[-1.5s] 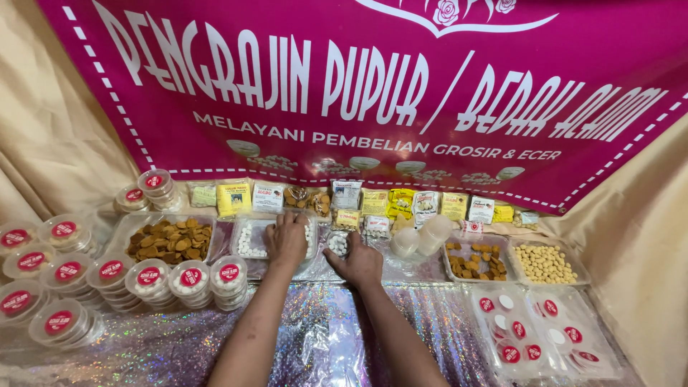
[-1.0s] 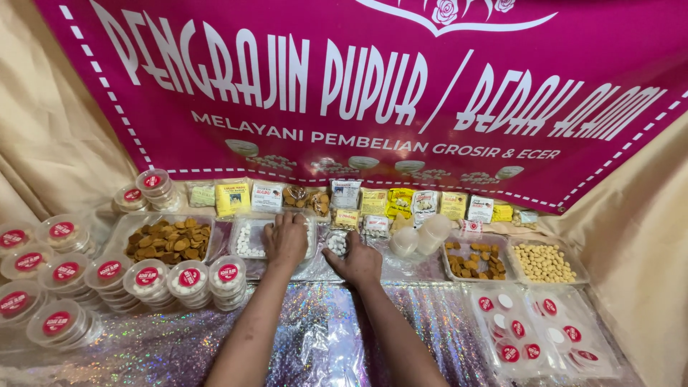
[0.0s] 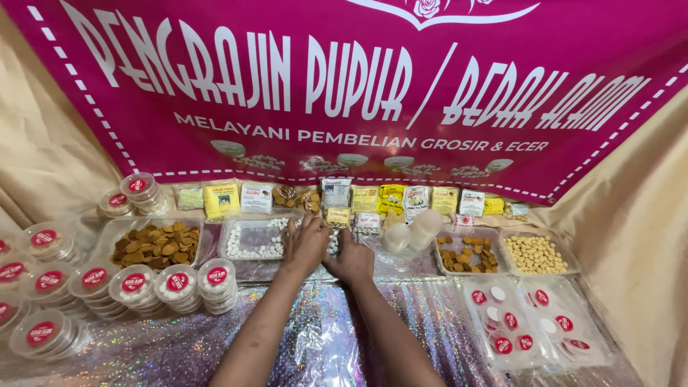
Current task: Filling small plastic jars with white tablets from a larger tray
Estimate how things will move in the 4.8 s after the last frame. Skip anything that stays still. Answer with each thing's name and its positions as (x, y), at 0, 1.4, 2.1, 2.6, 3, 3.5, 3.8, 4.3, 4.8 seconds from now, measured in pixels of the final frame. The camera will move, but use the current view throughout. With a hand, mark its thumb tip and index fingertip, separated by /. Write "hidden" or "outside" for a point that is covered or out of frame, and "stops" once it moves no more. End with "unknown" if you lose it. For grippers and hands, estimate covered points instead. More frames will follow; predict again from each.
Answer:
left hand: (328, 240)/(328, 237) (324, 241)/(326, 240) (309, 231)/(314, 228) (281, 227)/(287, 218) (284, 239)/(286, 235) (279, 239)/(278, 232) (294, 228)/(290, 220) (326, 236)/(323, 233) (328, 236)/(329, 235)

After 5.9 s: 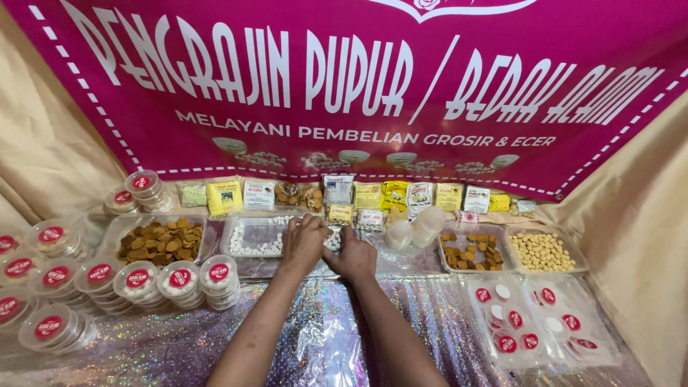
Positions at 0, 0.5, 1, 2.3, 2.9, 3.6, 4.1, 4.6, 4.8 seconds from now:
left hand: (322, 241)/(330, 238) (342, 247)/(330, 217) (346, 244)/(335, 222) (324, 236)/(322, 220) (285, 238)/(285, 232) (306, 231)/(310, 222) (336, 240)/(337, 232) stops
right hand: (318, 249)/(342, 240) (342, 246)/(347, 236) (341, 245)/(346, 230) (332, 254)/(346, 233) (329, 249)/(347, 234) (329, 248)/(347, 236) (333, 249)/(347, 238) stops

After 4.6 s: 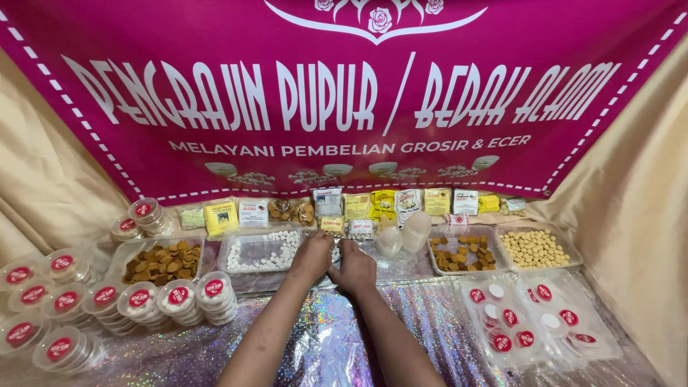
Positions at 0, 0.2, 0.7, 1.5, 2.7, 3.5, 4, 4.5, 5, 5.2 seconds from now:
left hand: (327, 252)/(329, 249) (327, 251)/(329, 249) (302, 245)/(307, 240) (259, 252)/(264, 242) (265, 242)/(265, 240) (324, 239)/(324, 234) (330, 247)/(332, 245) (328, 247)/(331, 248) (330, 244)/(330, 240) (317, 240)/(319, 236)

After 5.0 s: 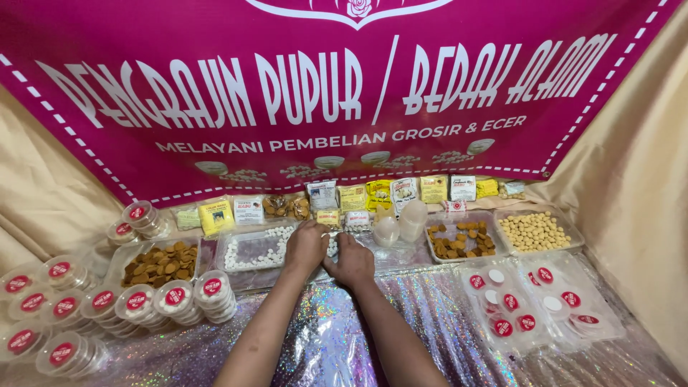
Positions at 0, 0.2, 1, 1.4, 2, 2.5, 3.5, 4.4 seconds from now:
left hand: (328, 238)/(328, 234) (314, 235)/(317, 230) (289, 246)/(284, 239) (289, 246)/(288, 243) (289, 242)/(281, 238) (334, 243)/(331, 236) (335, 254)/(335, 236) (344, 250)/(333, 225)

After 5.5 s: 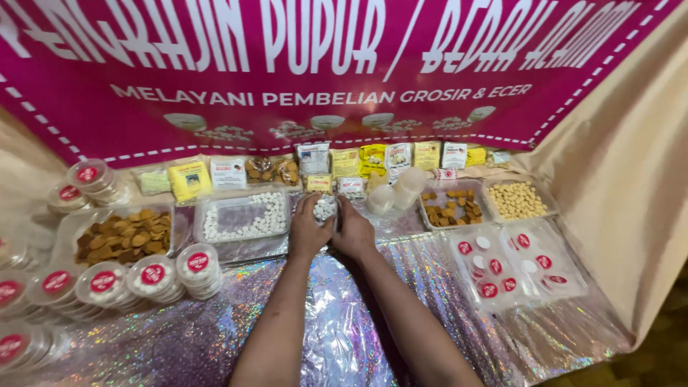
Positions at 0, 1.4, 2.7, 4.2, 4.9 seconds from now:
clear jar lid with red label: hidden hidden (495, 188) (328, 205) (330, 205)
right hand: (330, 220)/(338, 196) (476, 243)/(488, 235) (489, 206)/(497, 182) (325, 209)/(334, 196) (329, 211)/(339, 199)

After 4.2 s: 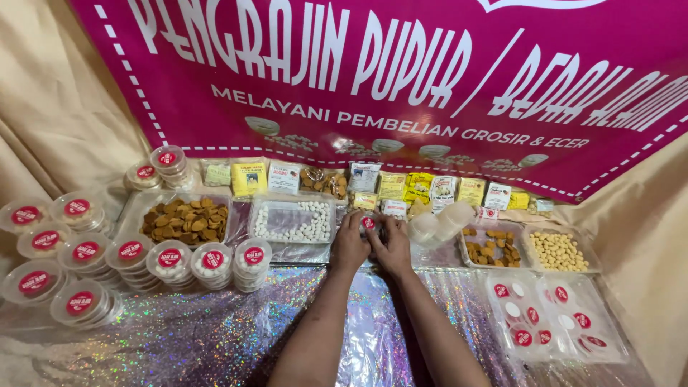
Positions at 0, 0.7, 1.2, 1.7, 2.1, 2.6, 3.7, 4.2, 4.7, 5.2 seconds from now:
left hand: (367, 234)/(364, 214) (367, 236)/(366, 216) (369, 235)/(367, 216) (376, 241)/(369, 215) (374, 228)/(368, 209) (364, 220)/(362, 219) (369, 220)/(363, 226) stops
right hand: (364, 226)/(374, 215) (365, 229)/(377, 219) (374, 218)/(380, 212) (376, 207)/(376, 220) (384, 208)/(377, 222) (377, 213)/(374, 223) (372, 212)/(372, 230) stops

